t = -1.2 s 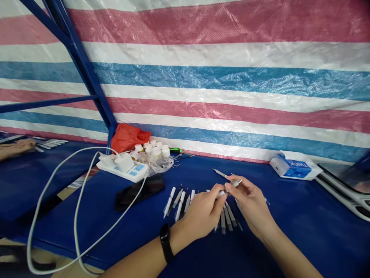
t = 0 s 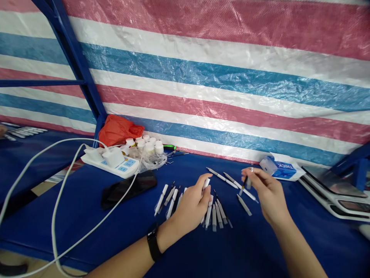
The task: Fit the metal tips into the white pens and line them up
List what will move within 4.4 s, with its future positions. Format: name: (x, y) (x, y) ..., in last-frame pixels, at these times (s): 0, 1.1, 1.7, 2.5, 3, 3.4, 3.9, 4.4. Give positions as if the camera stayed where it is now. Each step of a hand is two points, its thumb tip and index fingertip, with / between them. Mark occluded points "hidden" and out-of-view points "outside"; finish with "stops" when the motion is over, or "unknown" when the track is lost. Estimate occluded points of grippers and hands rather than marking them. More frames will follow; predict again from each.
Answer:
white pen: (206, 184) (216, 196) (228, 185) (230, 202) stops
white pen: (222, 178) (222, 178) (222, 178) (222, 178) (222, 178) (225, 179) (230, 182) (223, 177)
white pen: (240, 188) (240, 188) (240, 188) (240, 188) (237, 183) (229, 177) stops
gray pen grip with metal tip: (212, 171) (212, 171) (212, 171) (212, 171) (212, 171) (213, 172) (218, 173) (218, 166)
left hand: (210, 186)/(213, 178) (221, 187)/(215, 175) (211, 182)/(215, 177) (209, 184)/(214, 185) (209, 184)/(214, 186) (211, 186)/(215, 187) (212, 187)/(216, 192) (214, 184)/(215, 193)
right hand: (245, 171)/(241, 175) (215, 185)/(208, 187) (228, 180)/(224, 183) (229, 191)/(229, 195) (244, 187)/(246, 190) (232, 186)/(228, 183) (234, 189)/(230, 189) (212, 194)/(207, 195)

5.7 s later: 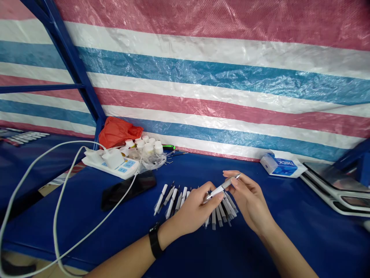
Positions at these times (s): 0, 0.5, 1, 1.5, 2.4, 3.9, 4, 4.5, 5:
left hand: (223, 192)/(214, 203) (218, 188)/(220, 199) (218, 188)/(217, 197) (219, 190)/(217, 195) (218, 188)/(216, 196) (219, 192)/(216, 201) (219, 192)/(216, 201) (220, 194)/(214, 203) (219, 194)/(214, 203)
right hand: (231, 179)/(225, 175) (231, 176)/(228, 172) (229, 177)/(227, 169) (227, 178)/(226, 166) (228, 177)/(224, 169) (231, 175)/(229, 167) (230, 175)/(229, 168) (228, 177)/(225, 168) (228, 177)/(225, 170)

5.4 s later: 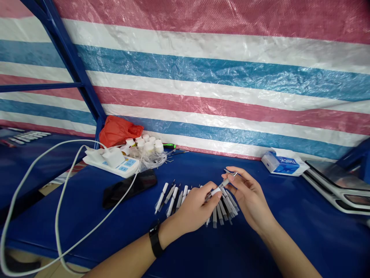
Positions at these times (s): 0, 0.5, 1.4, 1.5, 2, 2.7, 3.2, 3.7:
white pen: (221, 185) (222, 185) (222, 187) (220, 185) (204, 184) (204, 175) (196, 174) (184, 168)
gray pen grip with metal tip: (230, 179) (230, 179) (232, 180) (229, 178) (238, 171) (234, 180) hidden hidden
thin pen refill: hidden hidden hidden hidden (221, 188) (171, 253) hidden hidden
left hand: (220, 193)/(215, 202) (220, 193)/(216, 202) (220, 194)/(219, 198) (218, 191)/(217, 196) (212, 180)/(211, 192) (200, 175)/(202, 178) (193, 174)/(195, 179) (192, 163)/(197, 174)
right hand: (229, 175)/(226, 169) (229, 174)/(226, 169) (223, 178)/(220, 173) (222, 178)/(219, 177) (235, 169)/(231, 166) (223, 183)/(222, 183) (167, 270)/(167, 269) unknown

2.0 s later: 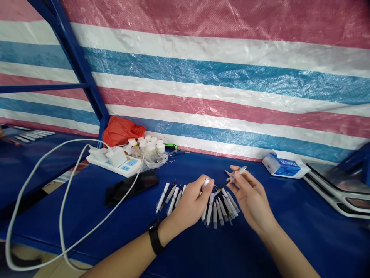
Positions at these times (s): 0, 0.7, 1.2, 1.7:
white pen: (205, 184) (205, 175) (198, 174) (186, 168)
gray pen grip with metal tip: (239, 172) (235, 181) hidden hidden
thin pen refill: (221, 188) (172, 251) hidden hidden
left hand: (213, 180)/(212, 192) (202, 175)/(203, 178) (195, 174)/(196, 180) (194, 164)/(198, 174)
right hand: (236, 170)/(232, 167) (224, 183)/(222, 183) (167, 268)/(167, 267) unknown

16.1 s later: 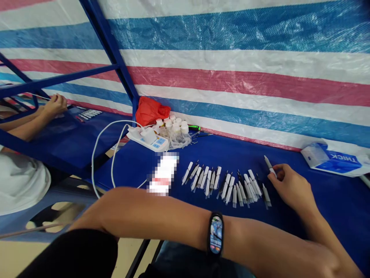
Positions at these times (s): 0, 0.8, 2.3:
white pen: (271, 168) (279, 172) (255, 176)
right hand: (268, 173)/(271, 171) (276, 162)/(272, 166) (268, 172)/(261, 157)

